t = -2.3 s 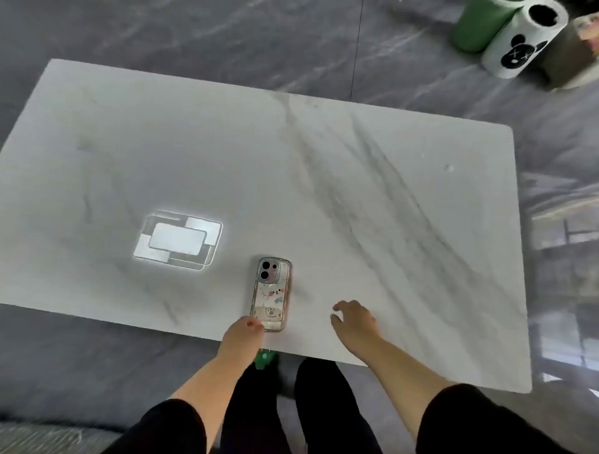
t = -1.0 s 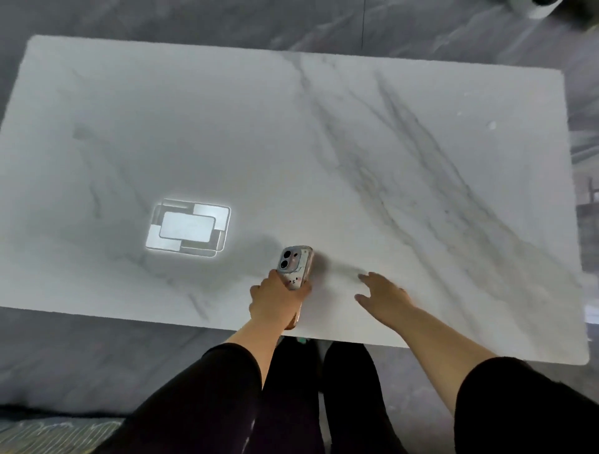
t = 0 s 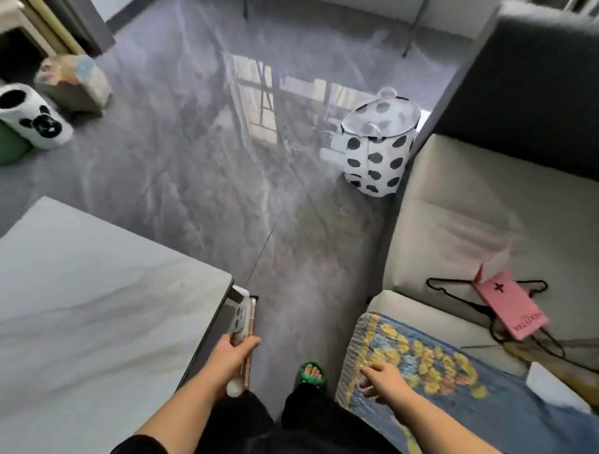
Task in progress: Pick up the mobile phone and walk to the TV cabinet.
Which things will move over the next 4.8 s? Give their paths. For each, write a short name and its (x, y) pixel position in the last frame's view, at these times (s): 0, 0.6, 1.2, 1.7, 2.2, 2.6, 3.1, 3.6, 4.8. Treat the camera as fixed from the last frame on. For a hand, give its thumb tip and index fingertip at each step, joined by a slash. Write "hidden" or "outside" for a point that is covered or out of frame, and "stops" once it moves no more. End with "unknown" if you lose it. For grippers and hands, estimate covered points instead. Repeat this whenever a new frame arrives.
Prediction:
mobile phone in cartoon case: (242, 344) (225, 209) (176, 126) (75, 139) outside outside outside outside outside
left hand: (259, 338)/(246, 336) (237, 198)/(224, 212) (180, 116)/(184, 135) (75, 132)/(84, 143) outside outside outside outside outside
right hand: (367, 369)/(364, 380) (321, 183)/(318, 187) (259, 96)/(258, 94) (101, 80)/(102, 84) (41, 70)/(46, 73) outside outside outside outside

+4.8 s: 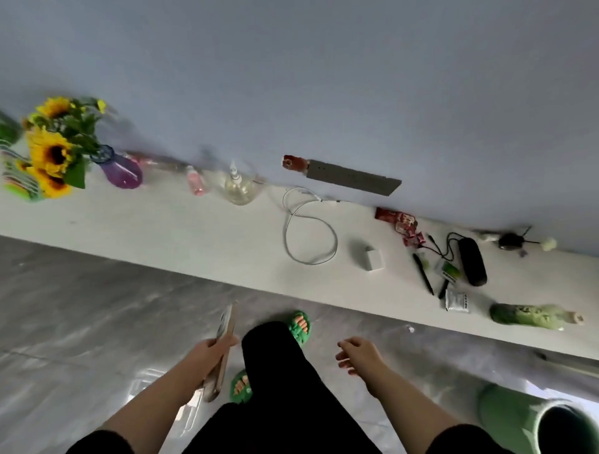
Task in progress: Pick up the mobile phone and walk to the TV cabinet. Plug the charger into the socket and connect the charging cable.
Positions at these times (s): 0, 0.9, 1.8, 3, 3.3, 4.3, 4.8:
mobile phone in cartoon case: (221, 353) (260, 247) (288, 250) (264, 242) stops
white charger plug: (373, 259) (373, 259) (373, 259) (365, 255) (346, 246) (346, 192) (348, 191)
left hand: (238, 336)/(230, 354) (275, 246)/(253, 238) (304, 257)/(279, 234) (369, 260)/(360, 257) (355, 252)/(352, 252) (353, 189)/(348, 195) (353, 190)/(352, 194)
right hand: (342, 344)/(338, 350) (301, 263)/(339, 258) (317, 274)/(363, 265) (350, 284)/(394, 272) (337, 274)/(371, 249) (321, 273)/(360, 245) (322, 273)/(360, 246)

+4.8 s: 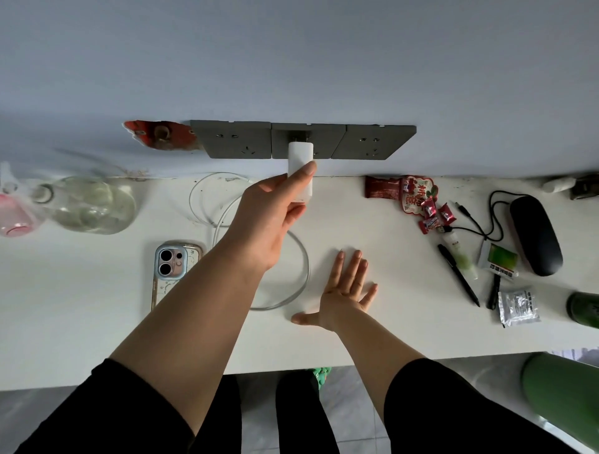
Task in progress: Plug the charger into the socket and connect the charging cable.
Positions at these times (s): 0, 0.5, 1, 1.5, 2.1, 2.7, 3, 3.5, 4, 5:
white charging cable: (254, 241) (254, 241) (254, 241) (254, 241) (254, 241) (247, 238) (249, 247) (250, 258) (256, 258) (260, 258)
left hand: (310, 169)/(309, 177) (304, 164)/(305, 174) (303, 153)/(305, 167) (305, 152)/(308, 170) (257, 222)/(249, 208) (265, 201)/(269, 189) (278, 212)/(275, 210) (297, 218)/(311, 218) (302, 202)/(313, 205) (303, 199)/(315, 201)

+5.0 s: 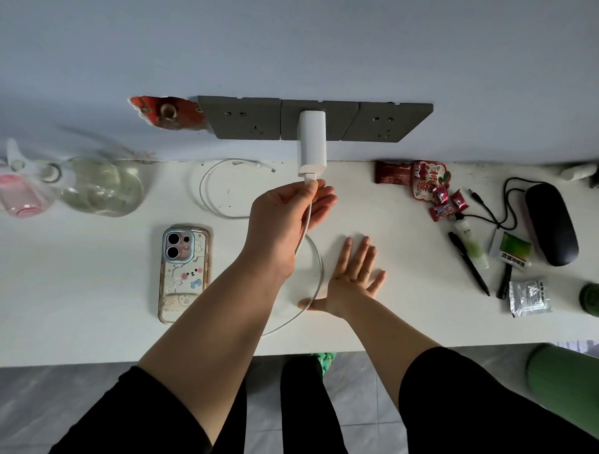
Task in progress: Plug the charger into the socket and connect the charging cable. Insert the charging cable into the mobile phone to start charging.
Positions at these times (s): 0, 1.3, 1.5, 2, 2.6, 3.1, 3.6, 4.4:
mobile phone in cartoon case: (184, 275) (184, 275) (184, 275) (184, 275) (186, 263) (102, 263) (167, 285) (206, 279)
white charging cable: (276, 236) (279, 269) (264, 283) (243, 300) (223, 309) outside outside outside
left hand: (315, 182)/(327, 184) (199, 237)/(208, 247) (148, 274)/(168, 277) (86, 325)/(103, 322) (88, 332)/(106, 328) (2, 403)/(21, 434) outside outside
right hand: (296, 307)/(355, 241) (334, 292)/(340, 261) (314, 325)/(315, 324) (152, 275)/(203, 259) (152, 268)/(209, 248) (82, 244)/(85, 229) (234, 173)/(107, 218) (266, 169)/(153, 203)

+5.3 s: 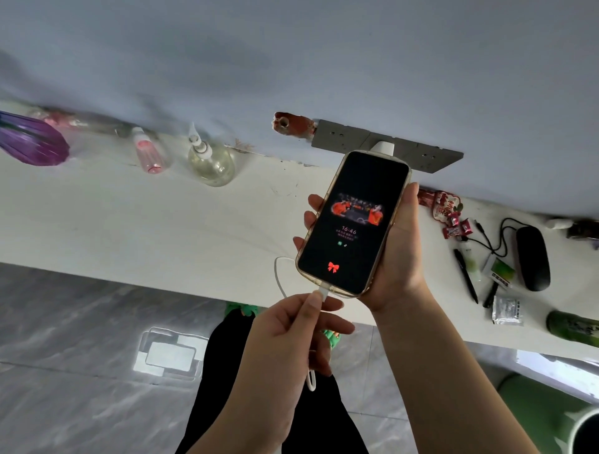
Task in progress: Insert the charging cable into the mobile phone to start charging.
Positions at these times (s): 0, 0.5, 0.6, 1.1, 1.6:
mobile phone in cartoon case: (354, 223) (454, 292) (462, 291) (424, 257) (421, 250)
white charging cable: (304, 300) (357, 299) (361, 290) (356, 267) (356, 267)
left hand: (321, 294)/(346, 309) (432, 255)/(450, 260) (448, 259)/(473, 272) (410, 228)/(427, 246) (410, 226)/(407, 240)
right hand: (409, 186)/(331, 187) (491, 254)/(425, 257) (500, 262)/(445, 261) (458, 249)/(429, 253) (453, 244)/(429, 248)

